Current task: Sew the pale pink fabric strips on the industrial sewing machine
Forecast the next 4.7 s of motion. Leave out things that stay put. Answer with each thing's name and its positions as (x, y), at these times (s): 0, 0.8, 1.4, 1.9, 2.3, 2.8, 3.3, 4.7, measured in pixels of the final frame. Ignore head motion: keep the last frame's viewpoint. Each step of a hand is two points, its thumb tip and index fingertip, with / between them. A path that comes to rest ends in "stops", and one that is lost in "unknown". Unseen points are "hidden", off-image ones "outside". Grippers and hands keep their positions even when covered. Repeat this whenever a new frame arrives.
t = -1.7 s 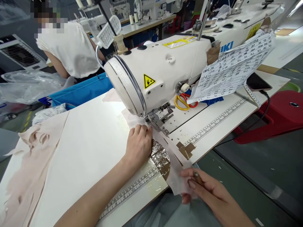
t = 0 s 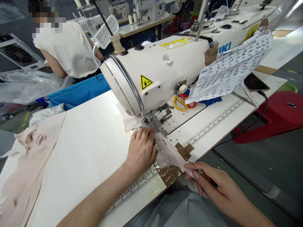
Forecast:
wooden-handled awl: (205, 175) (217, 206) (168, 135) (163, 133) (163, 132) (163, 132) (214, 190) (195, 164)
left hand: (152, 143)/(154, 132) (145, 132)/(148, 128) (145, 127)/(146, 129) (146, 127)/(146, 128) (146, 126)/(146, 127) (145, 127)/(148, 127) (147, 134)/(153, 131) (145, 138)/(153, 129)
right hand: (194, 173)/(183, 168) (199, 208)/(178, 201) (173, 140)/(166, 136) (163, 138)/(158, 134) (162, 138)/(157, 134) (162, 139)/(158, 131) (211, 185)/(198, 187) (188, 162)/(178, 162)

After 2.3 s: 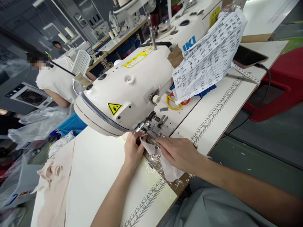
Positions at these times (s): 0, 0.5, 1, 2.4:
pale pink fabric strip: (165, 161) (164, 161) (172, 156) (172, 155)
wooden-handled awl: (161, 139) (162, 139) (225, 194) (199, 168)
left hand: (144, 136)/(144, 137) (143, 138)/(146, 137) (146, 144)/(152, 139) (145, 148)/(152, 137)
right hand: (162, 146)/(157, 141) (162, 146)/(157, 139) (221, 189)/(207, 193) (190, 167)/(182, 168)

